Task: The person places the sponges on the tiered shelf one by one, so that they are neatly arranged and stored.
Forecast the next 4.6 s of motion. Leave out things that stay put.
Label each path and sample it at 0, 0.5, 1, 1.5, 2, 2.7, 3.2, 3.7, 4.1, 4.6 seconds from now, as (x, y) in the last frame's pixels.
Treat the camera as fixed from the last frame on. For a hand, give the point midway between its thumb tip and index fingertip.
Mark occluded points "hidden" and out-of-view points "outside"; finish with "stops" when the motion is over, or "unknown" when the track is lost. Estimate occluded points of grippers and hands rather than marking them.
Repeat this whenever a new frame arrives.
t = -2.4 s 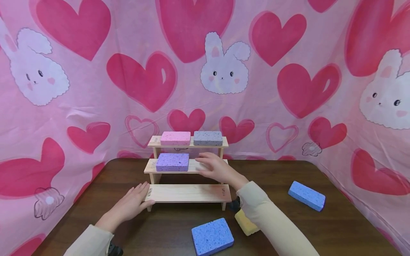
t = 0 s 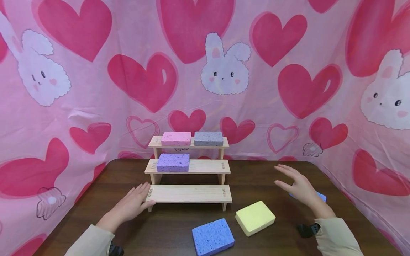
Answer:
blue sponge: (318, 197) (318, 197) (318, 197) (318, 197) (307, 196) (307, 196) (305, 194) (299, 186) (292, 180) (281, 174)
right hand: (277, 177) (293, 182) (304, 188) (310, 197) (312, 201) (313, 202) (310, 199) (305, 192) (298, 186) (287, 179)

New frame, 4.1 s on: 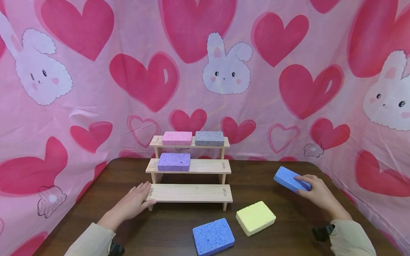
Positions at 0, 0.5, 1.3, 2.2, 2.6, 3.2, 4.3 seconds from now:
blue sponge: (293, 181) (282, 174) (263, 166) (245, 165) (236, 166) (222, 163) (211, 163)
right hand: (298, 187) (288, 179) (269, 172) (250, 170) (240, 171) (226, 168) (214, 167)

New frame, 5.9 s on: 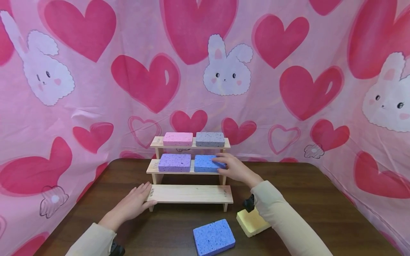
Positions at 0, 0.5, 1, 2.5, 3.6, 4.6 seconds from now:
right hand: (214, 167) (219, 167) (229, 171) (254, 201) (261, 220) (262, 221)

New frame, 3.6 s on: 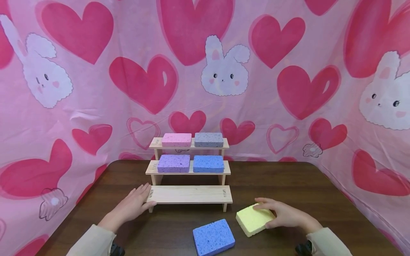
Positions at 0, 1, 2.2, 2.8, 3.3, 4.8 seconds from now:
yellow sponge: (256, 219) (255, 219) (254, 218) (244, 215) (228, 205) (184, 200)
right hand: (260, 220) (261, 220) (261, 219) (250, 216) (234, 208) (188, 202)

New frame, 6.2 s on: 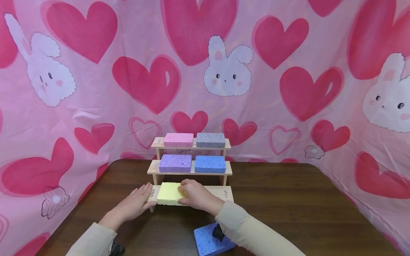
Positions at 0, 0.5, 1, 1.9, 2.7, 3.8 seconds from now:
right hand: (177, 200) (175, 197) (174, 196) (176, 195) (187, 202) (211, 223)

